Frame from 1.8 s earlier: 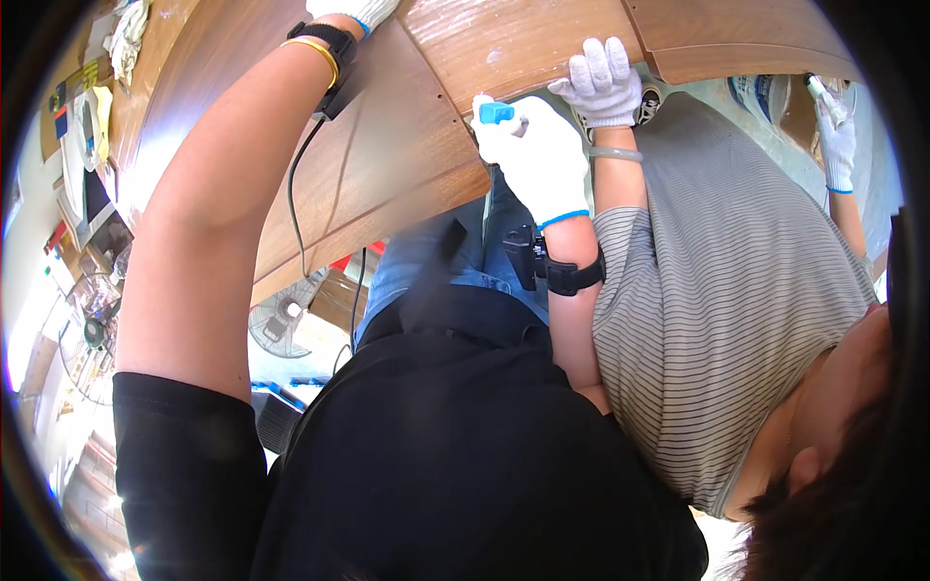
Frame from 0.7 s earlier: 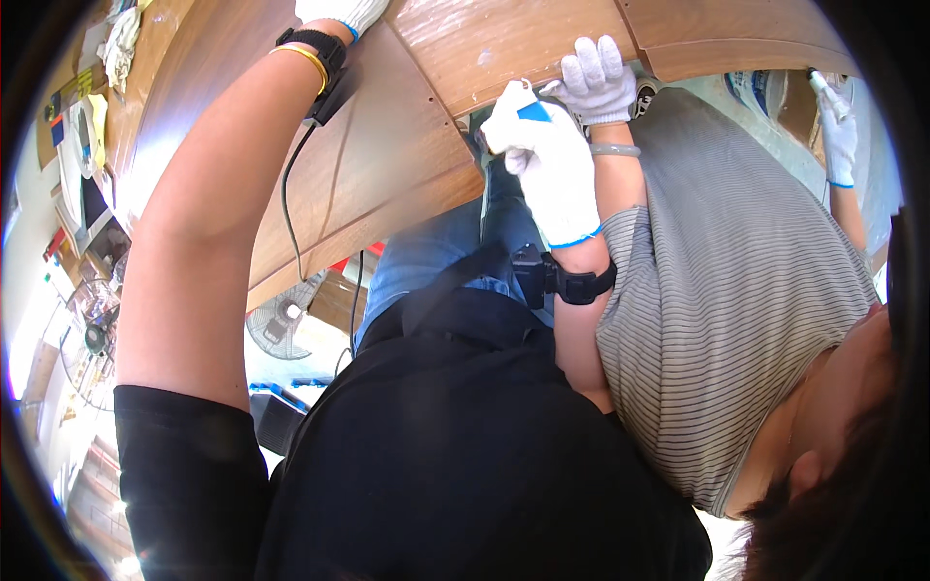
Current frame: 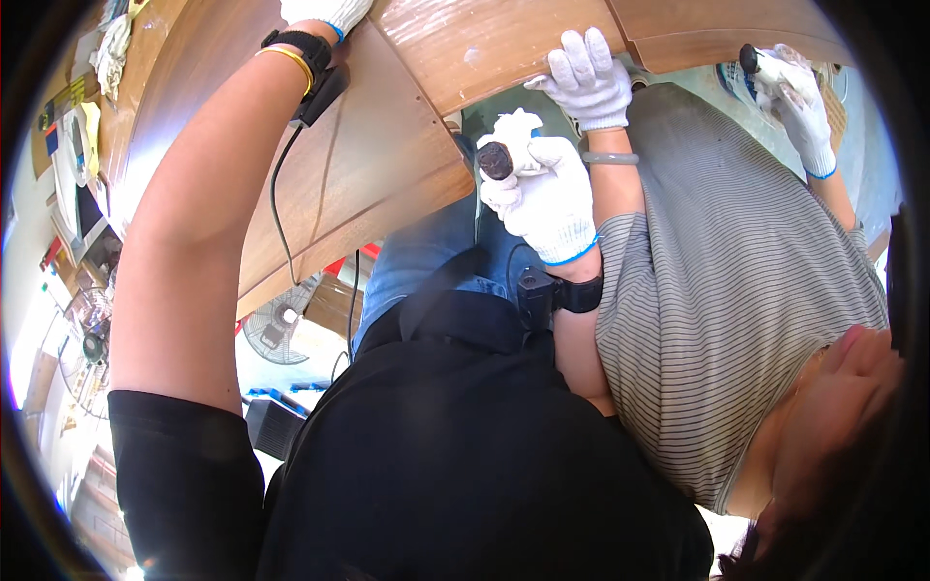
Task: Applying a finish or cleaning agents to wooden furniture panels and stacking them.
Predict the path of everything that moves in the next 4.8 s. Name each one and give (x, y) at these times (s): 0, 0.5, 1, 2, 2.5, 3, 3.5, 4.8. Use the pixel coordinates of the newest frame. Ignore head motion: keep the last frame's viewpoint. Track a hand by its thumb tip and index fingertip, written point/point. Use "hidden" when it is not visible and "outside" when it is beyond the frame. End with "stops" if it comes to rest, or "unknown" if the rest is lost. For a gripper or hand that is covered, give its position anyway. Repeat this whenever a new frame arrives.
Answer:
blue applicator wrapped in white cloth: (510, 142) (518, 140) (527, 146) (499, 130) (488, 130) (477, 129) (479, 129) (498, 131)
right hand: (540, 141)/(516, 129) (519, 142)/(519, 112) (524, 150)/(525, 125) (497, 140)/(509, 123) (479, 152)/(502, 126) (474, 145)/(493, 134) (471, 153)/(496, 130) (495, 146)/(507, 134)

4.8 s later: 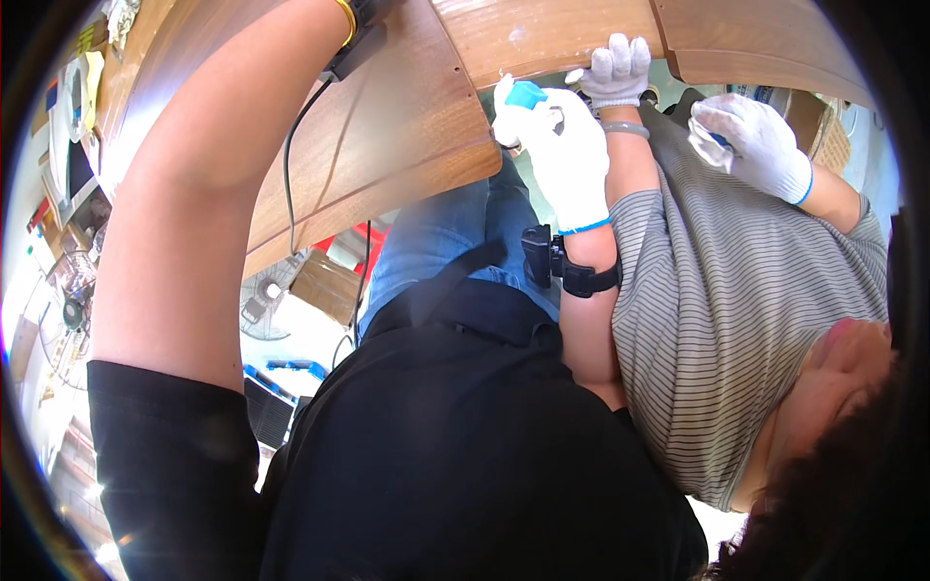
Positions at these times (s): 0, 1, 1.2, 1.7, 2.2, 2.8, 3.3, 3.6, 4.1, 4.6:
blue applicator wrapped in white cloth: (519, 100) (334, 188) (346, 196) (291, 247) (428, 189) (414, 194) (397, 183) (311, 248) (490, 159) (550, 140)
right hand: (515, 113)/(527, 104) (333, 217)/(349, 174) (344, 227)/(351, 184) (302, 277)/(299, 234) (421, 215)/(419, 185) (416, 223)/(409, 185) (399, 208)/(402, 174) (326, 266)/(321, 224) (488, 183)/(499, 145) (533, 149)/(545, 130)

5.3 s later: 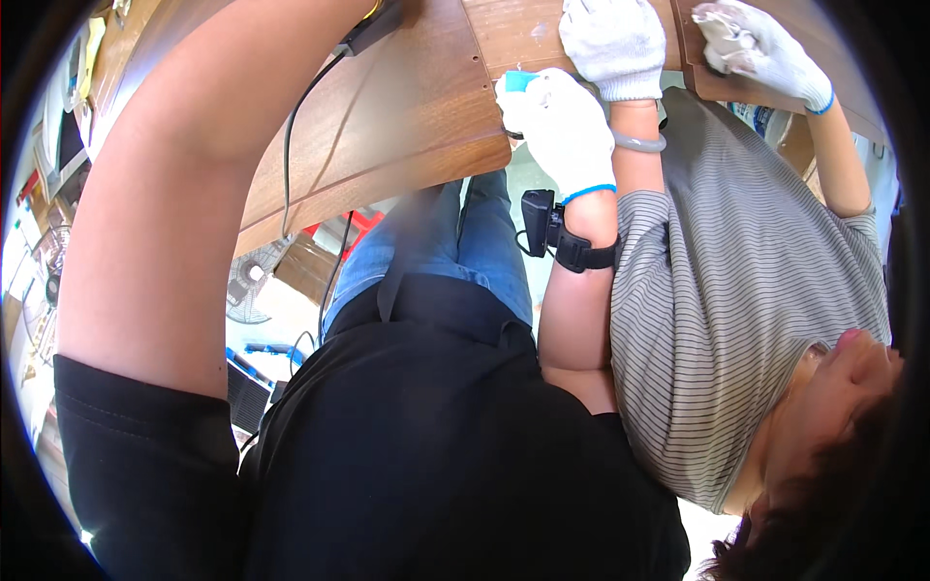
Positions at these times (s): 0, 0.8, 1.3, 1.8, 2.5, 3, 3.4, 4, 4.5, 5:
blue applicator wrapped in white cloth: (516, 87) (530, 87) (530, 90) (521, 83) (499, 70) (444, 91) (496, 70) (490, 36) (495, 30) (517, 90)
right hand: (505, 98)/(530, 86) (528, 90)/(543, 91) (531, 102)/(548, 94) (510, 97)/(534, 85) (495, 83)/(493, 96) (435, 97)/(437, 84) (485, 75)/(479, 67) (484, 41)/(473, 34) (490, 36)/(474, 27) (503, 109)/(516, 81)

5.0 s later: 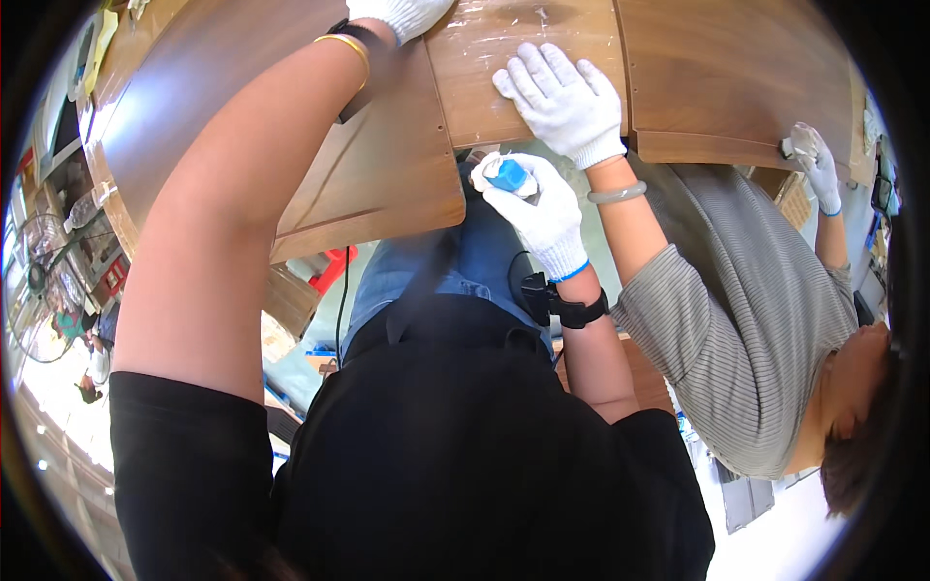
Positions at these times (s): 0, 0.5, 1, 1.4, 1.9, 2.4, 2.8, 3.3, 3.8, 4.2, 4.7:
blue applicator wrapped in white cloth: (503, 174) (497, 183) (490, 175) (495, 183) (482, 105) (470, 68) (489, 111) (486, 112) (452, 4) (478, 102) outside
right hand: (489, 191)/(503, 164) (486, 198)/(497, 167) (485, 189)/(490, 160) (489, 182)/(495, 156) (478, 121)/(487, 94) (471, 90)/(483, 62) (476, 130)/(495, 100) (472, 131)/(489, 99) (451, 26)/outside (477, 117)/(487, 86) outside

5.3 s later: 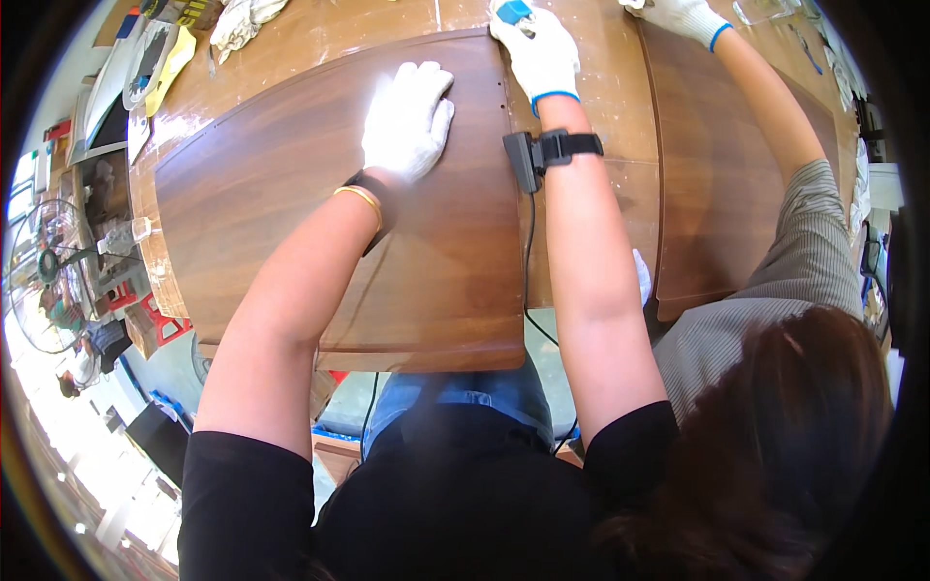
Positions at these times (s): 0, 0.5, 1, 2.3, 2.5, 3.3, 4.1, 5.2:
blue applicator wrapped in white cloth: (511, 13) (524, 98) (537, 143) (529, 286) (539, 311) (549, 328) (577, 338) (567, 333)
left hand: (448, 106)/(449, 81) (448, 101)/(450, 79) (455, 97)/(457, 74) (435, 88)/(434, 61) (440, 94)/(441, 65) (462, 154)/(492, 120) (490, 151)/(505, 116) (489, 141)/(503, 111)
right hand: (491, 23)/(515, 11) (508, 109)/(525, 98) (522, 159)/(542, 137) (515, 302)/(535, 279) (520, 322)/(541, 300) (533, 339)/(551, 317) (561, 347)/(582, 325) (550, 347)/(568, 321)

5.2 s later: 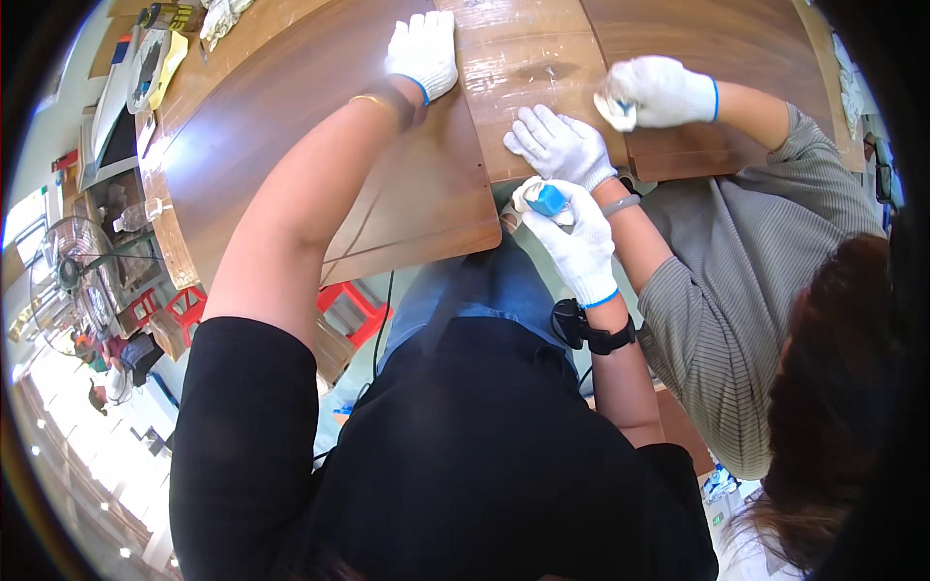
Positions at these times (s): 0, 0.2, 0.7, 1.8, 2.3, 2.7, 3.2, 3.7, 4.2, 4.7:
blue applicator wrapped in white cloth: (543, 200) (552, 204) (536, 198) (496, 141) (494, 127) (530, 212) (514, 207) (517, 206) (519, 216) (359, 318)
left hand: (439, 51)/(447, 26) (447, 97)/(460, 67) (450, 44)/(452, 32) (387, 96)/(345, 52) (380, 96)/(340, 54) (377, 96)/(337, 53) (381, 98)/(336, 53) (381, 99)/(335, 54) (381, 108)/(335, 60) (372, 109)/(336, 62)
right hand: (528, 218)/(543, 189) (533, 221)/(549, 192) (529, 215)/(543, 190) (483, 149)/(502, 138) (482, 146)/(496, 127) (521, 226)/(529, 200) (515, 218)/(515, 191) (507, 219)/(523, 200) (507, 230)/(521, 210) (425, 321)/(411, 311)

